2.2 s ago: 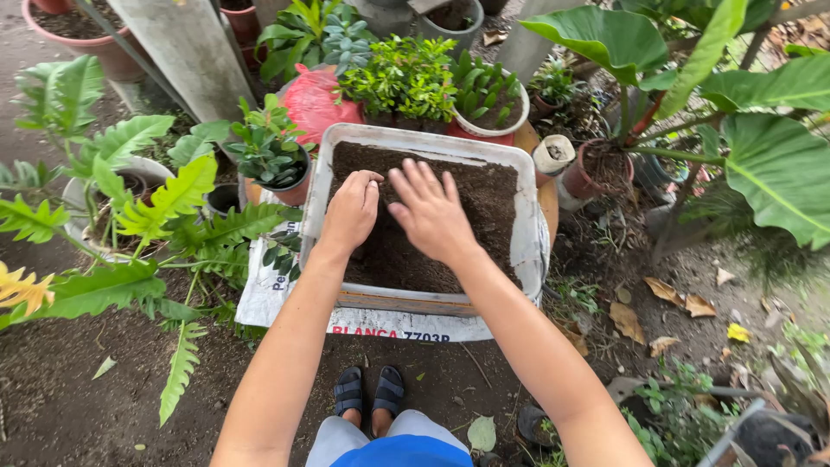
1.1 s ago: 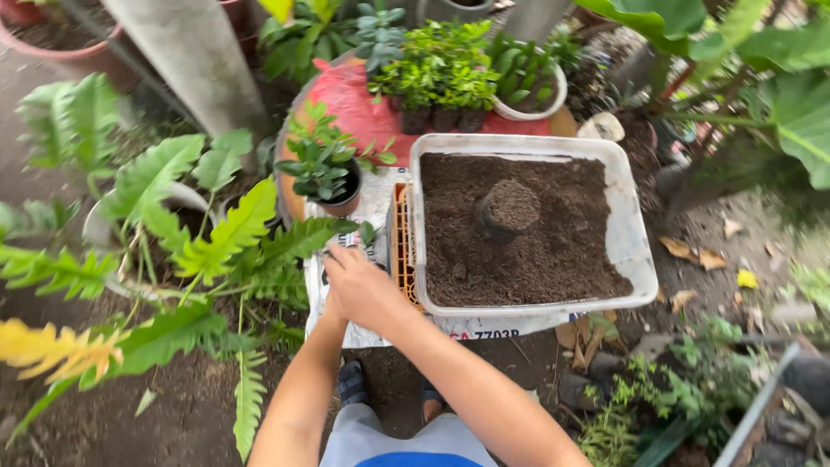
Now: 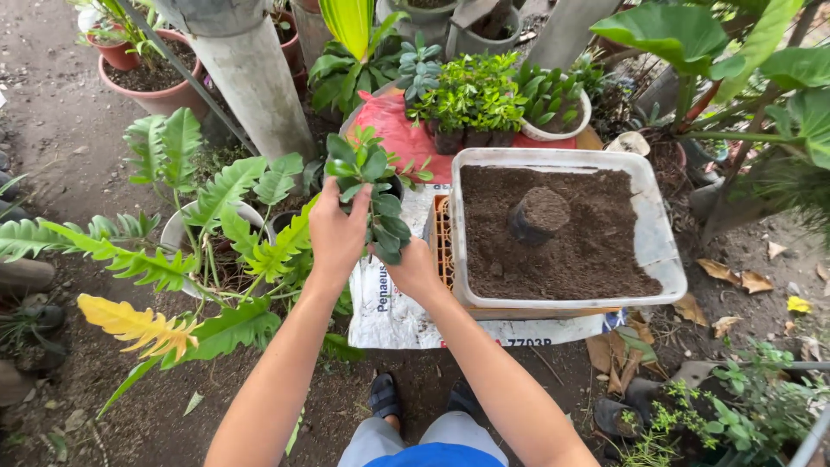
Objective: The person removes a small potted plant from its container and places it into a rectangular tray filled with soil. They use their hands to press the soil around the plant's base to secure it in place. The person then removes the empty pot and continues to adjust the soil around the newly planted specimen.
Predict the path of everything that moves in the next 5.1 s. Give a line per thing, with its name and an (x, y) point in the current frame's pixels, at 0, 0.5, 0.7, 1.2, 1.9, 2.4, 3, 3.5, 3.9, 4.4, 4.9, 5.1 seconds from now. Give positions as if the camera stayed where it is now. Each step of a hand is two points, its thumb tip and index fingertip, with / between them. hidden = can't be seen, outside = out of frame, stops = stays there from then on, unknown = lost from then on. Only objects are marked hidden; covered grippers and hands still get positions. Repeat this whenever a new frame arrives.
leafy green plant cutting: (368, 195) (544, 163) (570, 172) (617, 136) (566, 153) (567, 166) (562, 171) stops
left hand: (368, 187)/(356, 178) (536, 160)/(533, 159) (555, 150)/(555, 151) (584, 144)/(560, 107) (535, 192)/(532, 178) (537, 200)/(538, 185) (530, 205)/(532, 192) (527, 206)/(520, 190) (517, 215)/(512, 180) (521, 223)/(508, 194) (527, 219)/(515, 193) (527, 220)/(512, 203)
right hand: (371, 249)/(375, 237) (536, 218)/(536, 204) (577, 227)/(571, 194) (574, 197)/(572, 185) (543, 198)/(542, 187) (540, 206)/(543, 179) (544, 201)/(544, 185) (543, 203)/(542, 180) (542, 201)/(542, 183) (558, 229)/(558, 212) (552, 216)/(550, 190) (550, 209)/(547, 182)

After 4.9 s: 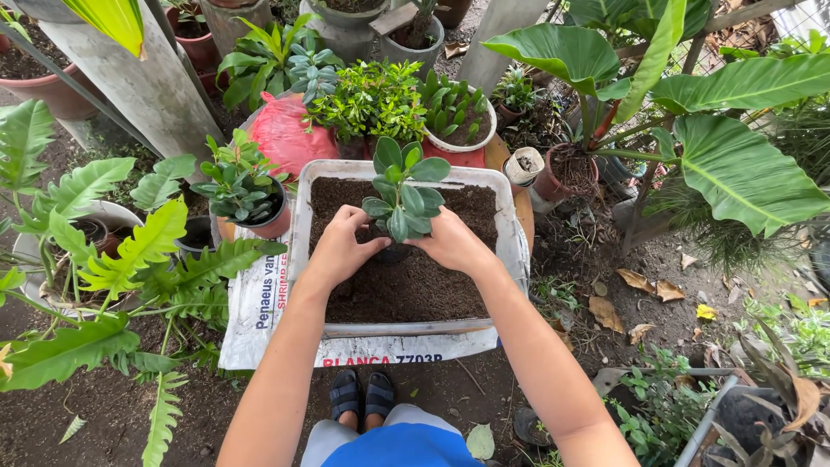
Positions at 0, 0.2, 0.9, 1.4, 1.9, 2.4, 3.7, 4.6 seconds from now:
right hand: (404, 242)/(403, 215) (405, 234)/(403, 207) (405, 235)/(401, 215) (408, 236)/(406, 209) (413, 232)/(406, 211) (413, 237)/(404, 218) (438, 247)/(433, 234) (414, 219)/(399, 194)

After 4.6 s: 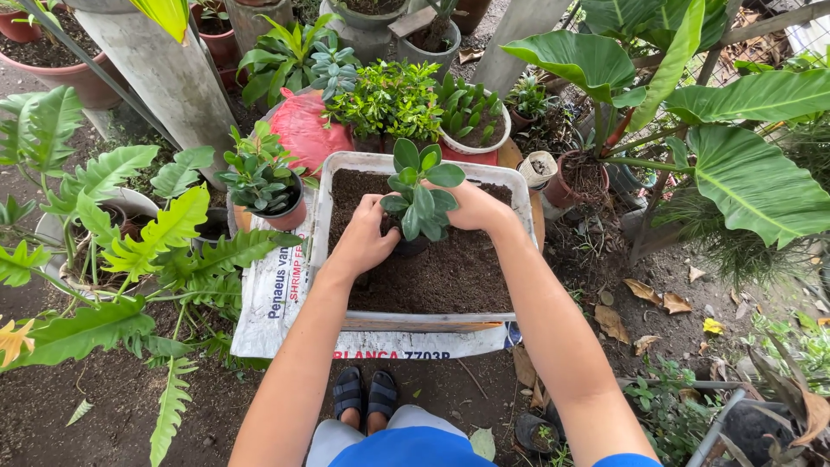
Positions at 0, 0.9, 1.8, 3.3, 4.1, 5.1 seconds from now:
left hand: (396, 231)/(399, 195) (386, 220)/(379, 210) (380, 224)/(378, 213) (403, 237)/(399, 212) (404, 233)/(400, 213) (370, 216)/(372, 213)
right hand: (433, 209)/(419, 184) (417, 302)/(405, 289) (418, 250)/(427, 233) (422, 230)/(424, 193) (416, 222)/(412, 196) (447, 235)/(431, 223)

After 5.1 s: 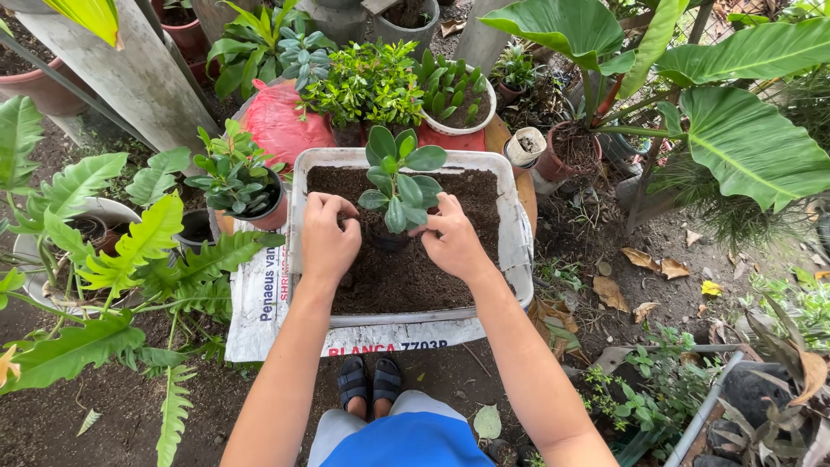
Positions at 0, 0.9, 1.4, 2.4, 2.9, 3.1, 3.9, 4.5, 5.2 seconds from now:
left hand: (348, 218)/(350, 215) (365, 235)/(368, 215) (368, 230)/(370, 217) (374, 217)/(370, 217) (374, 207)/(371, 216) (376, 206)/(371, 208) (373, 211)/(376, 186) (378, 217)/(389, 201) (376, 219)/(377, 207)
right hand: (429, 233)/(412, 222) (380, 255)/(394, 208) (389, 253)/(399, 210) (387, 306)/(373, 295) (422, 308)/(415, 303) (443, 250)/(439, 249) (420, 193)/(403, 175) (415, 208)/(407, 189) (430, 212)/(417, 185)

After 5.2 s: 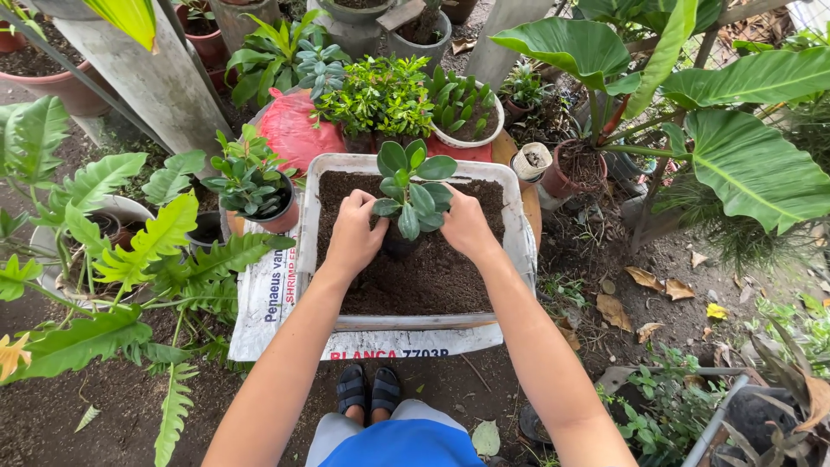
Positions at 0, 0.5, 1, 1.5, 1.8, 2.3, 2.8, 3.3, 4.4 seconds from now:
left hand: (386, 218)/(387, 206) (390, 235)/(389, 212) (394, 228)/(393, 212) (395, 226)/(396, 211) (406, 234)/(394, 201) (389, 224)/(389, 208) (386, 220)/(387, 203) (369, 209)/(368, 202) (372, 223)/(375, 208)
right hand: (438, 213)/(426, 187) (423, 239)/(422, 216) (417, 221)/(417, 197) (418, 217)/(416, 197) (422, 219)/(415, 192) (426, 219)/(420, 191) (426, 211)/(420, 192) (466, 201)/(458, 198) (403, 251)/(422, 204)

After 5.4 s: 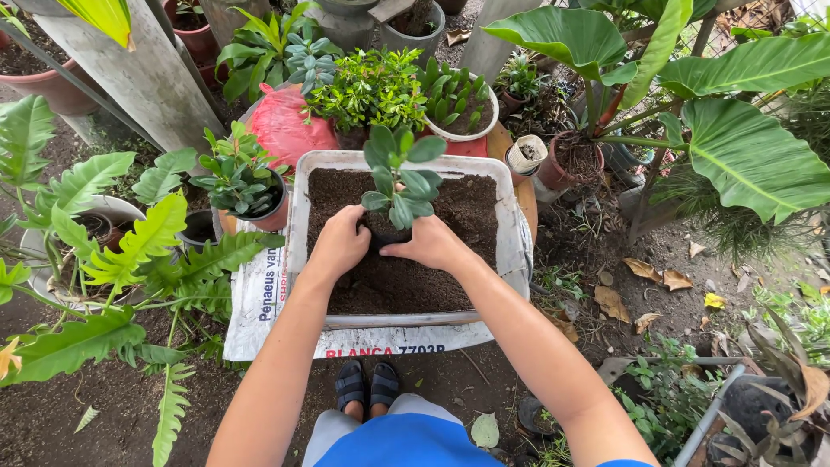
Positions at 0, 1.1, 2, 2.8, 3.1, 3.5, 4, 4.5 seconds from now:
left hand: (362, 227)/(370, 210) (368, 216)/(371, 194) (375, 224)/(365, 231) (376, 224)/(370, 228) (375, 224)/(370, 228) (364, 219)/(361, 212) (375, 218)/(377, 197) (379, 222)/(380, 204)
right hand: (383, 253)/(390, 193) (387, 246)/(391, 202) (404, 285)/(390, 272) (419, 228)/(412, 212) (419, 232)/(416, 217) (397, 254)/(404, 196) (380, 231)/(385, 201) (406, 235)/(408, 200)

